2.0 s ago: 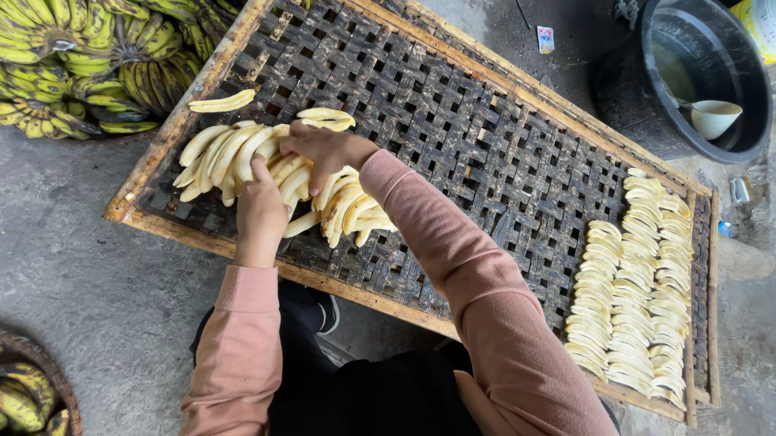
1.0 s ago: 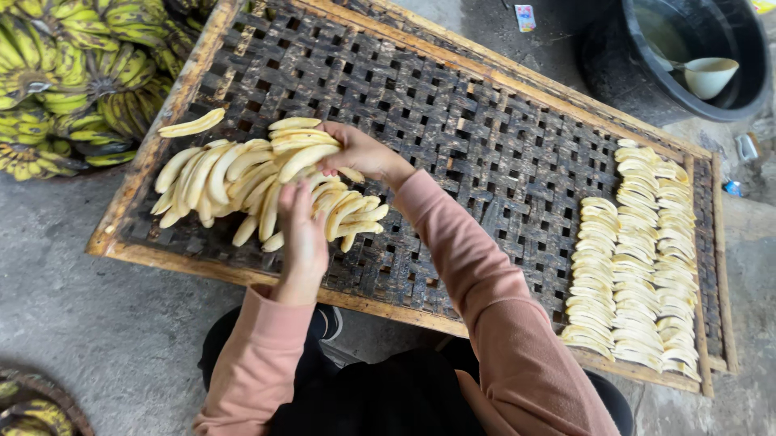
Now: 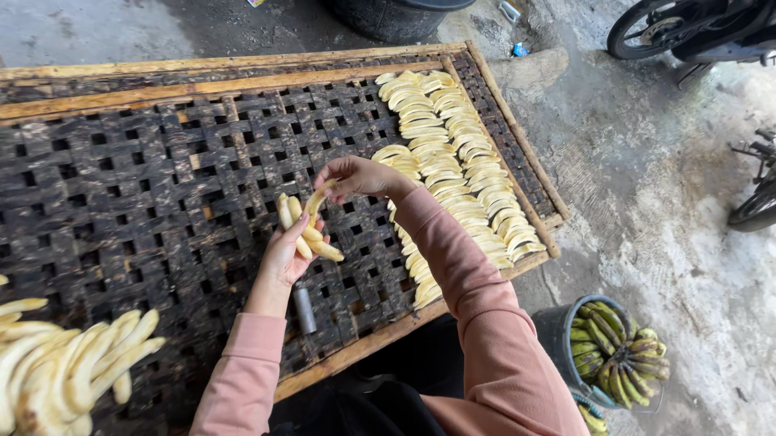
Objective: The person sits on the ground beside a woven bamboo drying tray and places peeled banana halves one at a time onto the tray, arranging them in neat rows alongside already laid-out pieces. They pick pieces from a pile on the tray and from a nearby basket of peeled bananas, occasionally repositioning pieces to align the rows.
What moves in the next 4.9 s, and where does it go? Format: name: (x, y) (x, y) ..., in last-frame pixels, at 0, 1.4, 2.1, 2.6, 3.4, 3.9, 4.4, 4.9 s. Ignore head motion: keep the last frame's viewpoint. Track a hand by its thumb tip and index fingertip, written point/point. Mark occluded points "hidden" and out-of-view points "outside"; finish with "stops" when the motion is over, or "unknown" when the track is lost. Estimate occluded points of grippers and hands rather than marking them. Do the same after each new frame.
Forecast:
handful of peeled banana halves: (303, 233) (334, 200) (320, 199) (311, 192) (307, 181) (300, 173) (303, 173) (286, 186)
peeled banana half: (316, 201) (384, 149) (381, 139) (375, 129) (375, 129) hidden hidden hidden
peeled banana half: hidden hidden hidden hidden (326, 180) (357, 125) (366, 113) (366, 113)
peeled banana half: hidden hidden hidden hidden hidden hidden (320, 164) (366, 113)
left hand: (304, 213)/(305, 204) (333, 192)/(334, 182) (323, 197)/(320, 182) (324, 186)/(322, 180) (323, 181)/(315, 170) (301, 175)/(310, 168) (317, 170)/(315, 167) (298, 184)/(293, 179)
right hand: (328, 187)/(318, 181) (359, 141)/(351, 138) (377, 142)/(374, 133) (335, 200)/(327, 176) (354, 131)/(352, 126) (359, 112)/(354, 106) (332, 157)/(321, 144) (357, 109)/(349, 107)

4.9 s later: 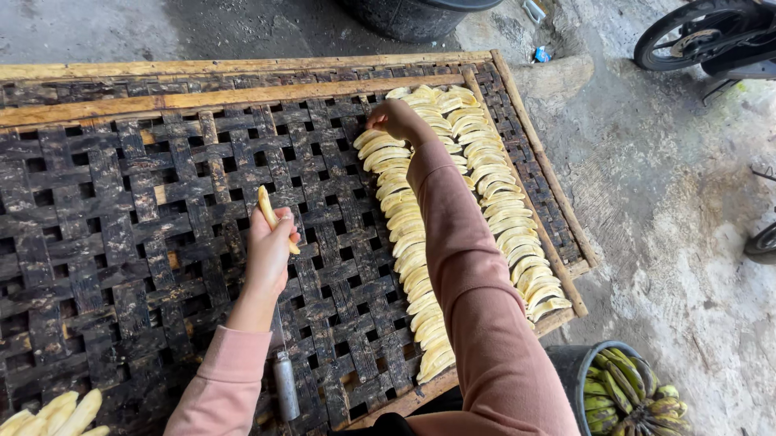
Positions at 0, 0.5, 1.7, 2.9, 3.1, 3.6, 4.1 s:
handful of peeled banana halves: (274, 219) (290, 222) hidden hidden hidden hidden hidden
peeled banana half: (373, 130) (363, 144) hidden hidden hidden hidden hidden
right hand: (363, 124)/(355, 121) (357, 163)/(353, 151) (383, 112)/(364, 103) outside outside outside outside

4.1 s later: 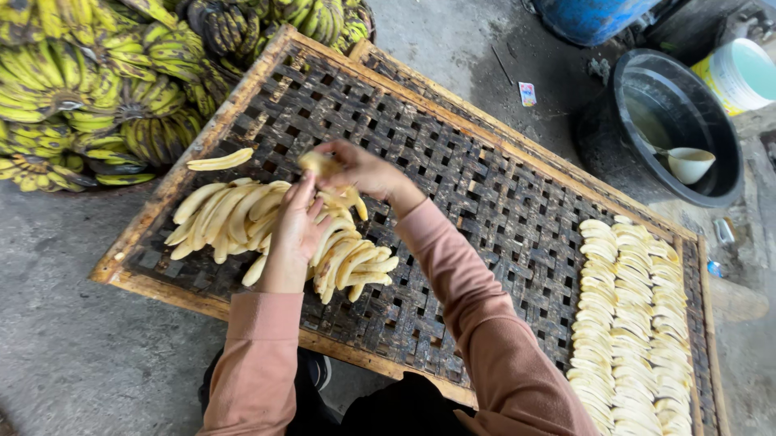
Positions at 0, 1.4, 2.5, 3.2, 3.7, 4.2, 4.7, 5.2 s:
handful of peeled banana halves: (330, 177) (456, 236) (515, 225) (503, 232) (494, 226) (497, 229) (486, 227) (491, 229)
peeled banana half: hidden (587, 220) (621, 226) hidden hidden hidden hidden hidden
peeled banana half: hidden hidden (577, 216) (589, 220) (603, 219) (621, 221) stops
peeled banana half: hidden hidden hidden hidden hidden (547, 222) (588, 201) (598, 217)
left hand: (306, 179)/(309, 177) (483, 229)/(484, 222) (547, 222)/(545, 216) (532, 226)/(530, 222) (523, 219)/(518, 212) (526, 221)/(523, 218) (520, 223)/(516, 211) (520, 223)/(519, 212)
right hand: (325, 180)/(314, 152) (584, 209)/(583, 203) (556, 233)/(554, 213) (576, 219)/(575, 217) (597, 216)/(596, 210) (546, 228)/(541, 217) (590, 198)/(586, 194) (593, 211)/(595, 207)

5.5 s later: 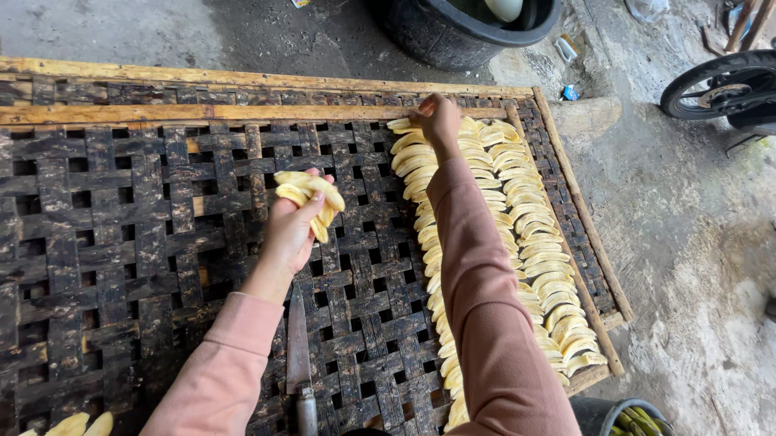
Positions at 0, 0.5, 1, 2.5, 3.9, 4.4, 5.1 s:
handful of peeled banana halves: (310, 199) (298, 191) (271, 196) (361, 134) (362, 137) (365, 141) (350, 141)
left hand: (319, 193)/(317, 173) (305, 200)/(307, 193) (278, 184)/(282, 170) (358, 143)/(346, 121) (362, 160)/(352, 139) (363, 159)/(358, 147) outside
right hand: (401, 107)/(413, 98) (308, 202)/(294, 174) (360, 120)/(364, 109) (393, 133)/(395, 125) (368, 150)/(369, 136) (381, 154)/(388, 146) (132, 346)/(126, 329)

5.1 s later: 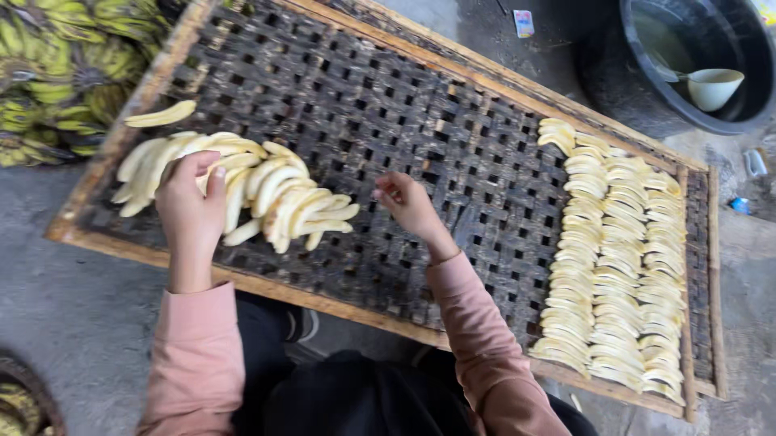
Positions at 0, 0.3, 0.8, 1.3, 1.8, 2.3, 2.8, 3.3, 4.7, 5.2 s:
handful of peeled banana halves: (283, 155) (277, 148) (295, 140) (354, 167) (449, 270) (473, 300) (491, 293) (479, 308) (487, 265) (518, 313)
peeled banana half: hidden hidden hidden hidden hidden (489, 338) (502, 346) (497, 342) (506, 345) (506, 345)
peeled banana half: hidden hidden hidden hidden hidden hidden (505, 315) (509, 332) stops
left hand: (233, 171)/(228, 155) (283, 170)/(264, 159) (299, 186)/(283, 163) (358, 167)/(361, 167) (442, 278)/(438, 259) (471, 288)/(470, 285) (486, 283)/(489, 283) (466, 333)/(463, 305) (481, 270)/(482, 265) (511, 301)/(511, 299)
right hand: (377, 190)/(377, 180) (284, 147)/(280, 132) (297, 151)/(295, 130) (376, 186)/(383, 179) (449, 276)/(452, 269) (503, 339)/(508, 335) (518, 335)/(521, 323) (506, 336)/(511, 328) (492, 309)/(494, 302) (537, 315)/(539, 304)

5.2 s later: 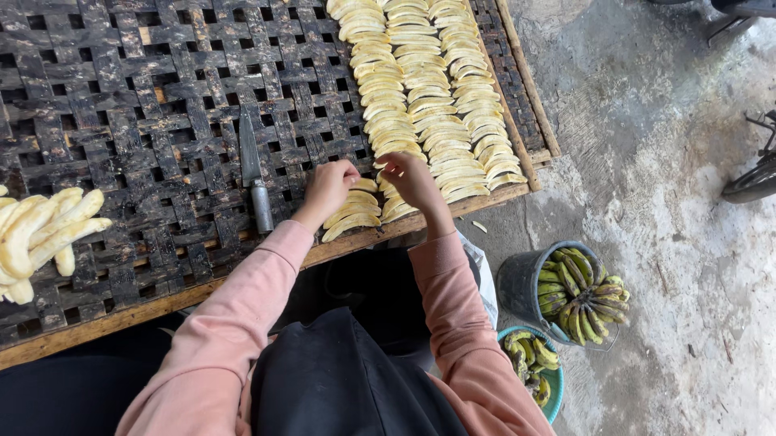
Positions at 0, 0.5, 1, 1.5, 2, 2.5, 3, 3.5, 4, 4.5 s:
handful of peeled banana halves: (360, 185) (342, 182) (342, 182) (342, 182) (342, 182) (342, 182) hidden hidden hidden hidden
handful of peeled banana halves: hidden outside outside outside (168, 160) (250, 161) (285, 144) (298, 143) (264, 139) (277, 132)
peeled banana half: hidden hidden hidden hidden hidden (328, 173) (347, 179) stops
peeled banana half: hidden hidden hidden hidden hidden hidden hidden (324, 150) (344, 164) (338, 170)
left hand: (356, 178)/(356, 176) (157, 183)/(144, 163) outside outside (180, 159)/(194, 155) (262, 154)/(254, 151) (304, 142)/(297, 139) (315, 142)/(312, 139) (282, 138)/(273, 128) (297, 130)/(287, 121)
right hand: (381, 176)/(377, 165) (347, 171)/(343, 158) (61, 233)/(12, 200) (41, 244)/outside (195, 172)/(202, 156) (340, 178)/(338, 169) (355, 165)/(353, 154) (329, 166)/(327, 149) (343, 157)/(340, 152) (321, 164)/(318, 137)

